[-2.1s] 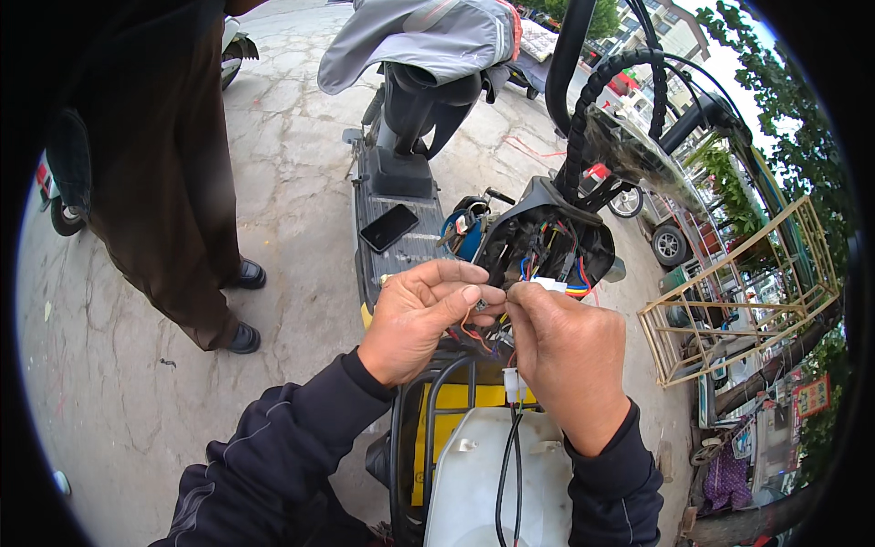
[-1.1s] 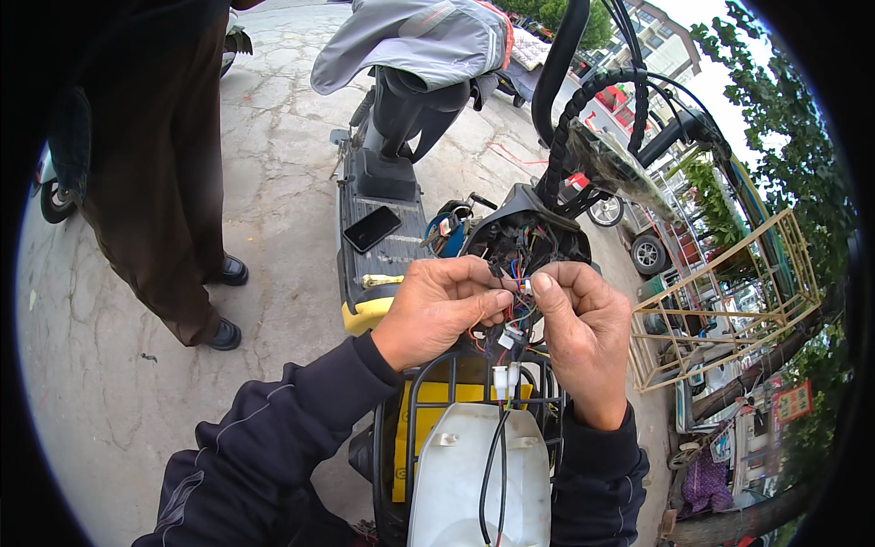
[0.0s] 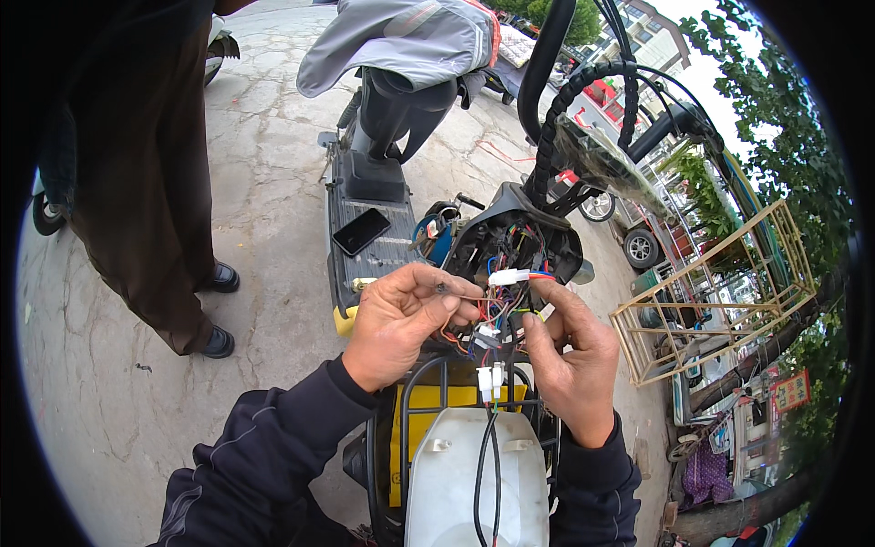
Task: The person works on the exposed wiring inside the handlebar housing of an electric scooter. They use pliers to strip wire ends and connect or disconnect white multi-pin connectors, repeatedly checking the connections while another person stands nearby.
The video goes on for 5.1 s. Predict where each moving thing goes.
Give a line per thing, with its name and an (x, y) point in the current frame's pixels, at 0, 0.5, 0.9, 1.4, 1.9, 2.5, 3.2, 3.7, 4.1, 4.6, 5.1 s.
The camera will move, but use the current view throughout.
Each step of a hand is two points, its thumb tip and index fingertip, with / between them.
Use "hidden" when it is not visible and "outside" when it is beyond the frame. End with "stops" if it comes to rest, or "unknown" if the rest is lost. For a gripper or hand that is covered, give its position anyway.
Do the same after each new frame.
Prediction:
white multi-pin connector with coloured wires: (509, 278) (498, 279) (528, 274) (525, 288) hidden hidden (518, 292) stops
small black connector with thin wires: (442, 287) (426, 266) (410, 265) (440, 282) (475, 290) (473, 276) (423, 209) hidden hidden hidden (433, 238)
left hand: (452, 297)/(458, 287) (437, 277)/(445, 272) (425, 271)/(430, 262) (449, 294)/(459, 292) (463, 291)/(475, 286) (465, 281)/(475, 276) (423, 228)/(434, 231) (331, 139)/(353, 115) (377, 137)/(387, 123) (396, 235)/(402, 228) (429, 253)/(435, 252)
right hand: (533, 321)/(538, 287) (519, 296)/(518, 271) (538, 285)/(538, 283) (533, 309)/(545, 283) (508, 292)/(506, 286) (489, 308)/(484, 285) outside outside outside outside outside/(499, 546)

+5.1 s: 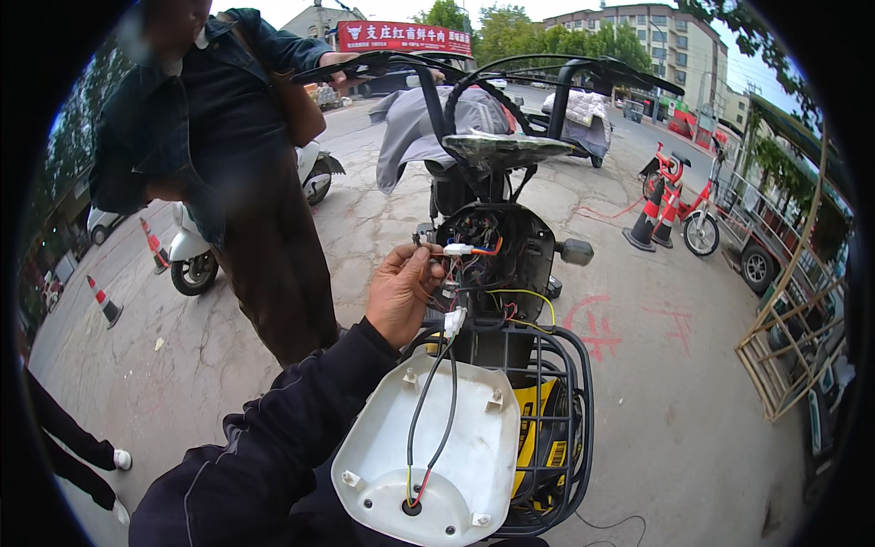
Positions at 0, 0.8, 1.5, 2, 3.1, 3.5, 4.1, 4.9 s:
large dark metal scissors: hidden (558, 252) (532, 187) (544, 214) (557, 210) (560, 214) (556, 229) (546, 234)
white multi-pin connector with coloured wires: (458, 249) (458, 249) (480, 231) (485, 246) (500, 242) (504, 244) (499, 261) (471, 251)
small black connector with thin wires: (418, 241) (425, 256) (422, 257) (416, 260) hidden hidden (447, 271) hidden
left hand: (418, 250)/(423, 250) (424, 261)/(427, 261) (428, 265)/(431, 261) (421, 266)/(424, 263) (436, 284)/(454, 296) (420, 286)/(446, 299) (453, 278)/(460, 275) (451, 314)/(452, 284)
right hand: outside (532, 291)/(551, 266) (499, 235)/(518, 225) (501, 254)/(522, 244) (520, 246)/(537, 242) (525, 245)/(538, 241) (512, 274)/(530, 257) (500, 278)/(515, 255)

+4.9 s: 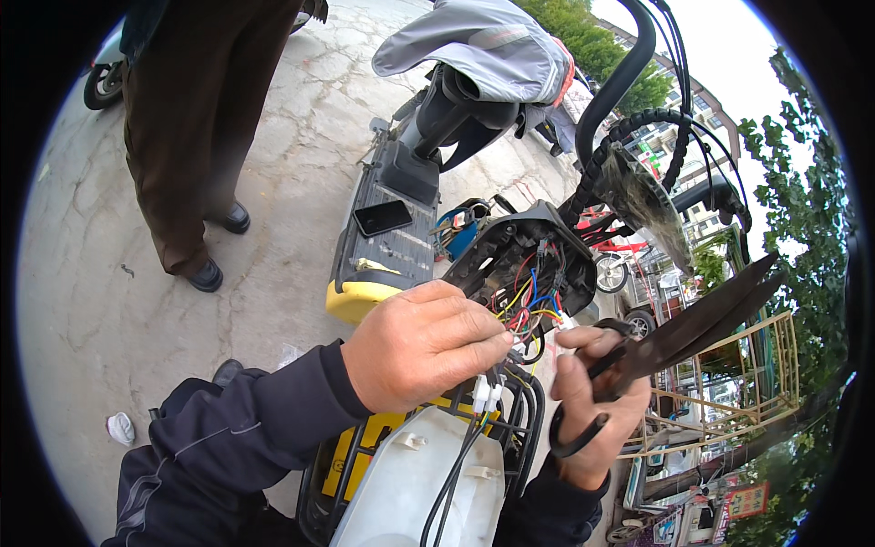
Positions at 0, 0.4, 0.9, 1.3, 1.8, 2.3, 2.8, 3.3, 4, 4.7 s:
large dark metal scissors: (640, 360) (545, 351) (643, 295) (646, 273) (640, 317) (602, 309) (624, 324) (617, 342) (581, 328) (563, 319)
white multi-pin connector with coloured wires: (566, 324) (563, 317) (557, 317) (552, 318) (546, 318) (541, 312) (560, 322) (547, 326) (542, 320) (538, 326)
small black connector with thin wires: hidden hidden hidden hidden (486, 287) (457, 272) (451, 311) hidden hidden hidden
left hand: (475, 361)/(507, 338) (476, 364)/(504, 336) (490, 361)/(516, 321) (474, 342)/(506, 326) (491, 300)/(509, 293) (477, 283)/(489, 275) (472, 327)/(492, 316) (465, 348)/(500, 307) (470, 344)/(500, 304) (484, 344)/(518, 325)
right hand: (562, 359)/(593, 346) (521, 357)/(549, 339) (575, 309)/(601, 313) (579, 298)/(604, 291) (560, 334)/(590, 318) (536, 329)/(564, 318) (565, 332)/(576, 319) (559, 343)/(585, 338) (520, 346)/(548, 348) (530, 348)/(561, 339)

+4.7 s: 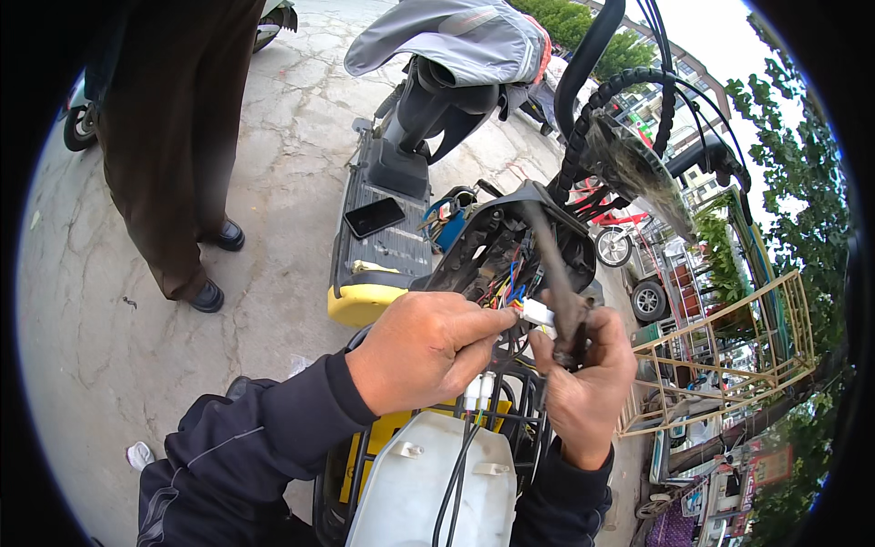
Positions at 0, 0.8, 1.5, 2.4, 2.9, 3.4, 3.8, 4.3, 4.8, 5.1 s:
large dark metal scissors: (563, 304) (613, 293) (575, 279) (580, 273) (571, 276) (563, 289) (559, 290) stops
white multi-pin connector with coloured wires: (537, 313) (561, 300) (536, 285) (533, 272) (529, 283) (521, 292) stops
left hand: (481, 338)/(515, 315) (500, 318)/(511, 300) (489, 312)/(485, 291) (477, 257)/(470, 257) (471, 264)/(469, 257) (455, 265)/(451, 265) (458, 274)/(446, 269) (457, 273)/(450, 267) (454, 274)/(442, 267) (451, 276)/(441, 265)
right hand: (532, 337)/(563, 324) (552, 308)/(575, 301) (531, 302)/(559, 294) (535, 286)/(558, 289) (523, 299)/(547, 296) (513, 316)/(538, 305) stops

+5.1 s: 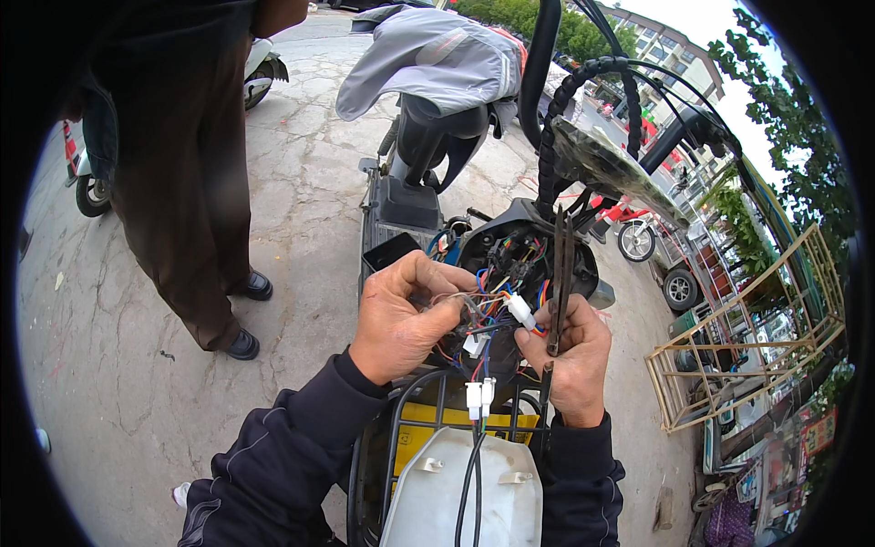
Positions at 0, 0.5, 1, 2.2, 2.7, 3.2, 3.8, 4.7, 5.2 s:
large dark metal scissors: (559, 304) (556, 305) (557, 305) (573, 299) (583, 299) (621, 302) (632, 303) (621, 302) (607, 303)
white multi-pin connector with coloured wires: (521, 310) (519, 311) (516, 310) (526, 310) (530, 311) (549, 302) (556, 306) (544, 314) (533, 314)
left hand: (455, 303)/(443, 295) (456, 297)/(447, 296) (452, 296)/(441, 298) (457, 309)/(450, 307) (465, 313)/(461, 299) (442, 291)/(455, 276) (450, 295)/(460, 275) (491, 353)/(495, 304) (495, 341)/(494, 292)
right hand: (516, 334)/(541, 323) (515, 334)/(540, 323) (514, 337)/(537, 318) (520, 334)/(542, 314) (524, 330)/(547, 315) (561, 314)/(571, 311) (576, 315)/(580, 312) (563, 323)/(570, 311) (548, 326)/(555, 317)

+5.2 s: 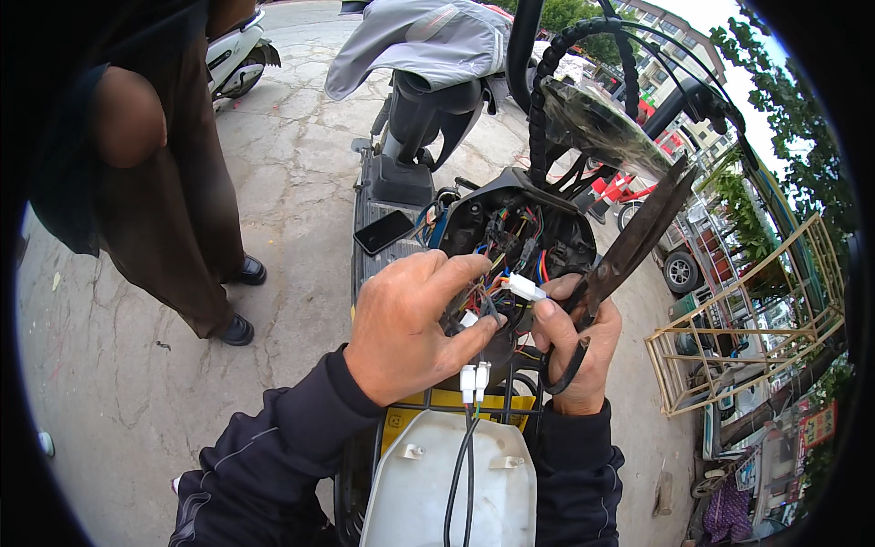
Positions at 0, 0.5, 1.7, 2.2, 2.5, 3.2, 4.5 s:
large dark metal scissors: (606, 278) (606, 276) (588, 278) (586, 289) (610, 254) (586, 241) (618, 289)
white multi-pin connector with coloured wires: (526, 289) (529, 279) (535, 285) (540, 290) (552, 274) (524, 260) (554, 282)
left hand: (485, 317)/(483, 264) (466, 266)/(475, 281) (494, 291)/(502, 300) (498, 314)/(501, 296) (496, 333)/(490, 310) (484, 307)/(495, 303) (467, 284)/(491, 260)
right hand: (542, 301)/(551, 293) (540, 297)/(553, 292) (517, 326)/(543, 316) (529, 309)/(558, 297) (547, 284)/(570, 276) (525, 271)/(546, 272) (557, 301)/(575, 300)

